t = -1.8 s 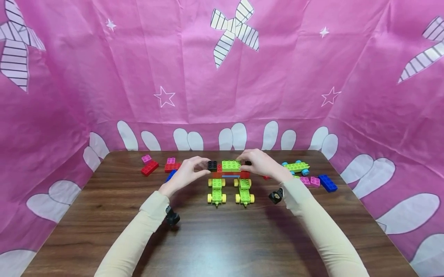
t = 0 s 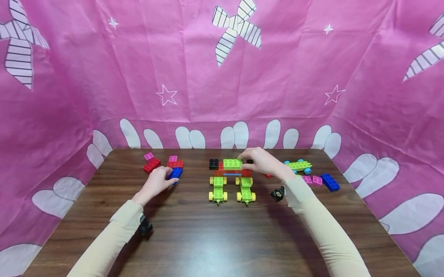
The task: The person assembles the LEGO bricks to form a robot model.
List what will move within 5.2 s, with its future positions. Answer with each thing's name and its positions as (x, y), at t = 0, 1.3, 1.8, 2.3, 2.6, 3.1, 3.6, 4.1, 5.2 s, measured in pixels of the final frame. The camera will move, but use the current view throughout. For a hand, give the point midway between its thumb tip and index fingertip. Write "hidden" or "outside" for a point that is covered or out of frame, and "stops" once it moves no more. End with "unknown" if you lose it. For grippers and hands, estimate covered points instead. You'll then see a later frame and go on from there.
blue 2x4 building brick: (176, 174) (176, 179) (176, 180) (177, 180) (177, 176) (180, 169) (187, 161) (198, 155) (224, 155)
left hand: (177, 178) (173, 185) (173, 185) (174, 183) (174, 179) (176, 173) (182, 165) (195, 157) (222, 157)

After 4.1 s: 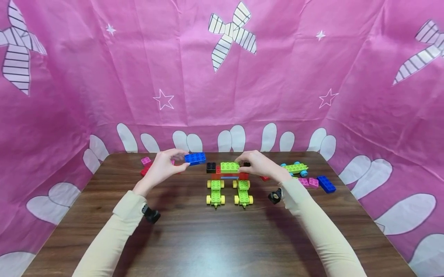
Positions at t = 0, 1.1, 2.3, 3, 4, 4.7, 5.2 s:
blue 2x4 building brick: (195, 158) (221, 158) (231, 165) stops
left hand: (192, 161) (219, 160) (229, 167) stops

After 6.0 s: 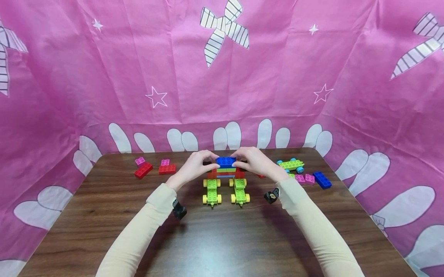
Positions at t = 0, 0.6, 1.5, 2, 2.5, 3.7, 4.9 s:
blue 2x4 building brick: (323, 180) (323, 180) (323, 180) (323, 180) (321, 178) (322, 178) (315, 164)
right hand: (236, 163) (237, 163) (288, 155) (317, 166) (330, 177) (332, 183) (328, 168)

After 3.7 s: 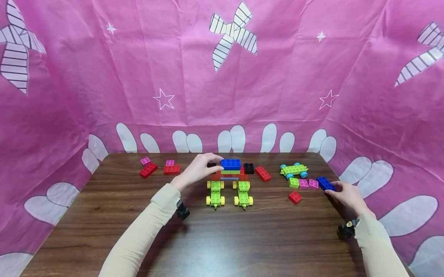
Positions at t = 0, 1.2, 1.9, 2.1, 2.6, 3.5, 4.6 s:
blue 2x4 building brick: (326, 185) (320, 170) (298, 160) (292, 159) (278, 159) (255, 157) (238, 160)
right hand: (336, 189) (332, 174) (310, 163) (303, 162) (288, 162) (264, 160) (246, 162)

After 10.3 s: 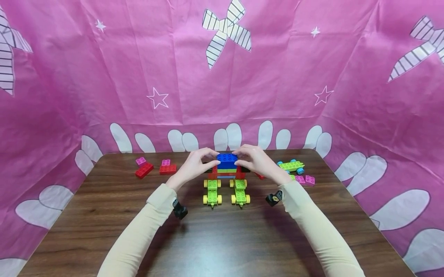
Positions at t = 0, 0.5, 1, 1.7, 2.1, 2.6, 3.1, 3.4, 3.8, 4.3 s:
left hand: (224, 161) (224, 160) (224, 160) (224, 160) (224, 161) (223, 161) (218, 159) (214, 158) (202, 158) (188, 163)

